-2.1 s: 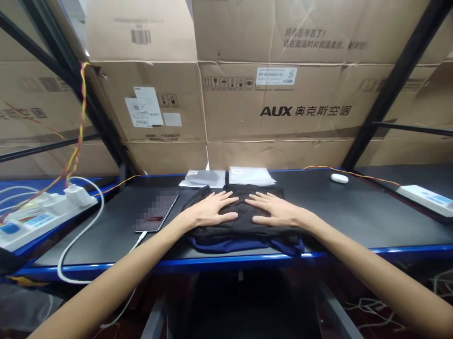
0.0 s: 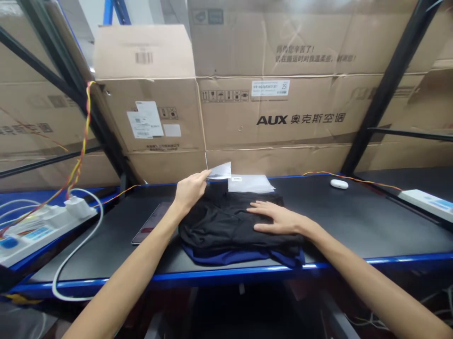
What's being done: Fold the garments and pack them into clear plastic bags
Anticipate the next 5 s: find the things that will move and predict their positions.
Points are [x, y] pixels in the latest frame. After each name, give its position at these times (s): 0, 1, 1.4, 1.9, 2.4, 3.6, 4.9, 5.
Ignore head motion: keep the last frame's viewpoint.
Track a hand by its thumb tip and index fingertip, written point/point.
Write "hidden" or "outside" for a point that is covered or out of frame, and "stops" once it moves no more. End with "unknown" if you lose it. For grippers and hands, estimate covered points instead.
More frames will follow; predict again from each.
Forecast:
clear plastic bag with white label: [215, 173] [242, 203] [243, 203] [240, 199] [244, 202] [233, 198] [234, 196] [238, 192]
small black garment: [214, 174] [242, 201] [243, 201] [239, 197] [244, 199] [236, 204] [238, 219] [239, 217]
left hand: [204, 181]/[211, 171] [207, 212]/[223, 205] [213, 212]/[219, 213] [213, 213]/[216, 212] [212, 212]/[216, 213] [227, 216]/[239, 209] [215, 237]/[241, 232] [216, 235]/[240, 231]
right hand: [256, 229]/[247, 210] [268, 205]/[263, 211] [273, 199]/[266, 196] [230, 219]/[227, 216] [222, 217]/[223, 219] [261, 210]/[260, 213] [263, 208]/[252, 208] unknown

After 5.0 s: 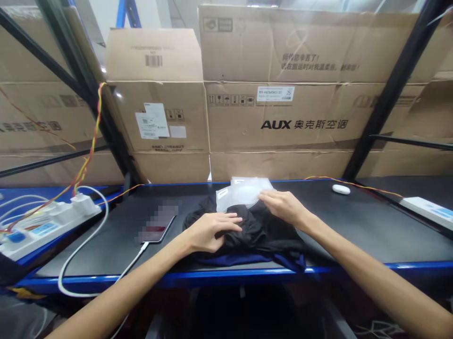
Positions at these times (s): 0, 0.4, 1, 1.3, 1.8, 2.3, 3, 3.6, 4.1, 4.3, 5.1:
clear plastic bag with white label: [242, 195] [252, 184] stops
small black garment: [243, 219] [248, 224] [260, 217] [261, 219] [259, 216] [273, 218] [261, 210] [246, 213] [250, 214] [244, 211] [240, 219]
left hand: [219, 236]/[243, 233] [224, 234]/[244, 223] [255, 216]/[257, 209] [249, 234]/[265, 213] [244, 223]/[257, 215] [273, 226]/[270, 219] [254, 207]/[260, 201] [232, 220]/[228, 218] [251, 220]/[246, 218] [230, 198]/[226, 202] [203, 206]/[202, 205]

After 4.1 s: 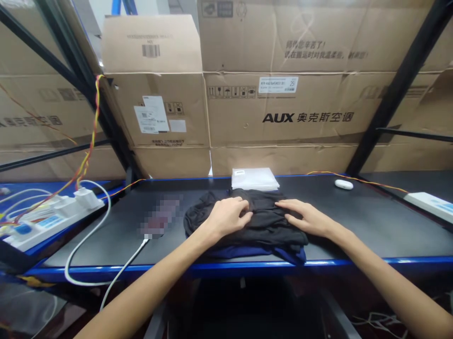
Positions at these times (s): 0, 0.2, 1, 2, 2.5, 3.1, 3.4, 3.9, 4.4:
small black garment: [251, 208] [244, 205] [241, 213] [246, 219] [249, 221] [253, 210] [250, 209] [249, 212] [245, 213]
left hand: [251, 214]/[246, 212] [230, 192]/[226, 197] [203, 200]/[203, 199] [199, 228]/[205, 233] [218, 209]/[218, 213] [232, 190]/[235, 189] [231, 188]/[234, 188] [234, 199]/[236, 189] unknown

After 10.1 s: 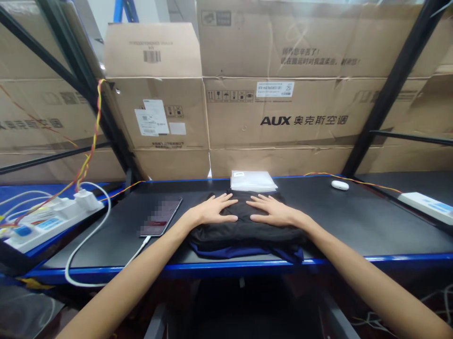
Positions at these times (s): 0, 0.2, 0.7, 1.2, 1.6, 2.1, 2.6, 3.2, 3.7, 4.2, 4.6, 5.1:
small black garment: [244, 215] [244, 215] [244, 215] [244, 215] [244, 215] [244, 215] [246, 212] [248, 212] [246, 222] [248, 225] [246, 221] [244, 218]

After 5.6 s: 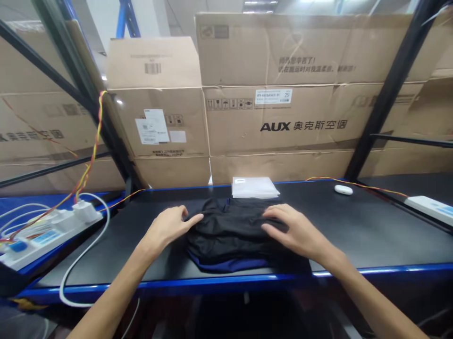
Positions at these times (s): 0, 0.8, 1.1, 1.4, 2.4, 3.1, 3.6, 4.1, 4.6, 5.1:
clear plastic bag with white label: [253, 187] [253, 187] [253, 187] [253, 187] [253, 187] [253, 187] [253, 187] [253, 187] [241, 199] [233, 201]
small black garment: [241, 227] [245, 220] [261, 227] [260, 225] [283, 225] [273, 225] stops
left hand: [202, 215]/[189, 220] [232, 206]/[233, 203] [258, 238]/[256, 231] [250, 222]/[248, 221] [282, 223]/[282, 210] [238, 232]/[238, 215] [239, 215]/[241, 207] [244, 207]/[246, 196] [228, 216]/[242, 211] [229, 211]/[229, 215]
right hand: [266, 226]/[263, 219] [266, 228]/[261, 216] [278, 228]/[270, 217] [278, 230]/[271, 218] [304, 231]/[295, 223] [276, 230]/[264, 215] [276, 242]/[262, 216] [277, 244]/[262, 216] [282, 238]/[262, 217] [280, 226]/[262, 215]

